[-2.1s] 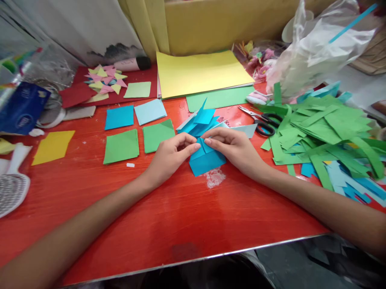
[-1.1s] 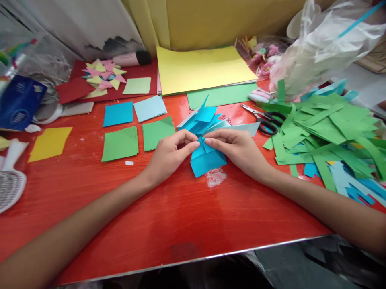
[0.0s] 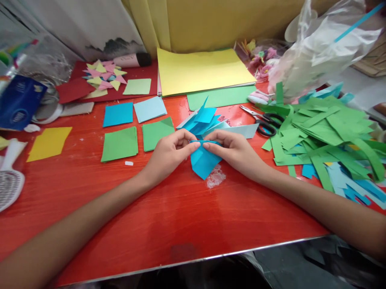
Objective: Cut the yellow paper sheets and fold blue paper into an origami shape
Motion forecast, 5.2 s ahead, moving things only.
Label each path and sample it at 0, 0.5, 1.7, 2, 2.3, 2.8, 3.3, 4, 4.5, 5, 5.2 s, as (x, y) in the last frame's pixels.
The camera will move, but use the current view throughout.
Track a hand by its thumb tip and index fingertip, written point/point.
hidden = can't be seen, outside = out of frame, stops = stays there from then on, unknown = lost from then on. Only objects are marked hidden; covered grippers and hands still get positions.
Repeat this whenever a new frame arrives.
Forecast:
blue origami paper: (204, 160) (210, 153) (211, 144) (210, 150) (209, 152) (209, 154) (207, 127) (206, 124) (202, 134) stops
left hand: (202, 143)/(196, 146) (204, 148)/(194, 150) (199, 140)/(195, 148) (197, 140)/(195, 147) (197, 140)/(195, 148) (198, 137)/(196, 148) (185, 126)/(186, 135) (200, 144)/(194, 131) (201, 142)/(196, 146) (201, 144)/(199, 144) (200, 145)/(199, 145)
right hand: (203, 144)/(203, 145) (206, 138)/(208, 138) (209, 136)/(203, 132) (210, 138)/(199, 135) (213, 142)/(199, 137) (212, 144)/(199, 144) (195, 163)/(197, 155) (206, 140)/(210, 147) (200, 144)/(204, 150) (200, 146)/(200, 151) (199, 150)/(200, 153)

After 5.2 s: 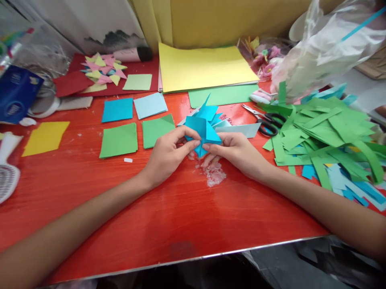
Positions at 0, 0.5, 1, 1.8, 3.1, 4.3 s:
blue origami paper: (202, 134) (205, 134) (203, 131) (205, 128) (203, 142) (205, 146)
left hand: (202, 143)/(200, 143) (202, 146)/(202, 128) (202, 147)/(195, 120) (202, 146)/(192, 155) (198, 138)/(185, 154) (193, 138)/(201, 136)
right hand: (201, 148)/(201, 151) (203, 141)/(204, 152) (204, 137)/(204, 149) (204, 133)/(209, 144) (208, 134)/(215, 149) (214, 132)/(206, 131)

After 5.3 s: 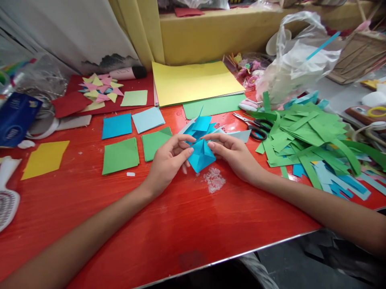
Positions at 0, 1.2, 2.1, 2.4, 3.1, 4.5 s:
blue origami paper: (201, 156) (204, 170) (207, 155) (206, 154) (200, 148) (201, 154)
left hand: (196, 149)/(196, 142) (203, 157)/(198, 157) (197, 151)/(202, 153) (202, 157)/(203, 153) (197, 151)/(190, 139) (199, 155)/(200, 144)
right hand: (207, 143)/(202, 141) (200, 156)/(201, 162) (209, 140)/(206, 145) (208, 143)/(204, 145) (209, 143)/(206, 141) (202, 155)/(209, 155)

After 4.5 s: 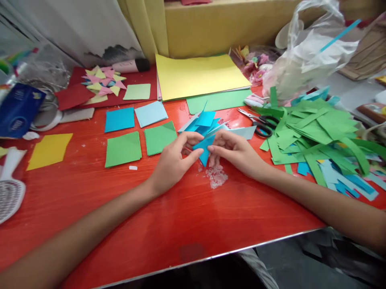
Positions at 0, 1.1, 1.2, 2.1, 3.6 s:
blue origami paper: (204, 149) (201, 147) (202, 145) (205, 141) (204, 144)
left hand: (202, 150)/(204, 140) (200, 146)/(196, 148) (198, 145)/(197, 144) (199, 144)/(200, 139) (204, 147)/(200, 147)
right hand: (205, 150)/(212, 151) (207, 147)/(207, 147) (209, 144)/(208, 142) (213, 139)/(212, 134) (214, 145)/(208, 146)

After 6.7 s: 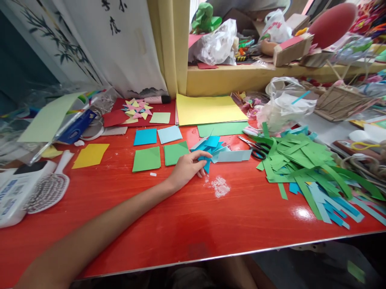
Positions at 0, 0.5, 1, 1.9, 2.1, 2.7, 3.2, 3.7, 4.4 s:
blue origami paper: (206, 163) (204, 164) (208, 154) (211, 167) (213, 164) (205, 158) (209, 162) (210, 158) (212, 159)
left hand: (207, 161)/(212, 159) (209, 161)/(211, 160) (210, 159)/(205, 155) (211, 160)/(203, 168) (216, 167)/(217, 149) (210, 160)/(211, 158) (210, 160)/(213, 157) (207, 161)/(213, 152) (210, 158)/(205, 161)

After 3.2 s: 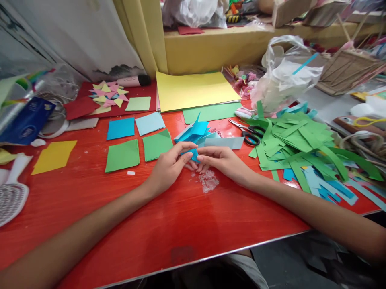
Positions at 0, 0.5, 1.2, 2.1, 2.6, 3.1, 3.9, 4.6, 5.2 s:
blue origami paper: (193, 155) (194, 150) (195, 151) (192, 153) (193, 155) (193, 154) (178, 130) (164, 106) (205, 111)
left hand: (194, 153)/(198, 148) (191, 154)/(198, 143) (194, 151)/(189, 154) (184, 146)/(180, 163) (187, 148)/(184, 158) (185, 144)/(182, 155) (203, 168)/(194, 172) (162, 107)/(162, 110) (198, 105)/(195, 110)
right hand: (195, 158)/(190, 158) (198, 152)/(193, 154) (197, 154)/(200, 161) (194, 158)/(200, 168) (193, 162)/(200, 171) (193, 164)/(205, 171) (193, 175)/(200, 179) (195, 173)/(200, 175) (194, 168)/(194, 168)

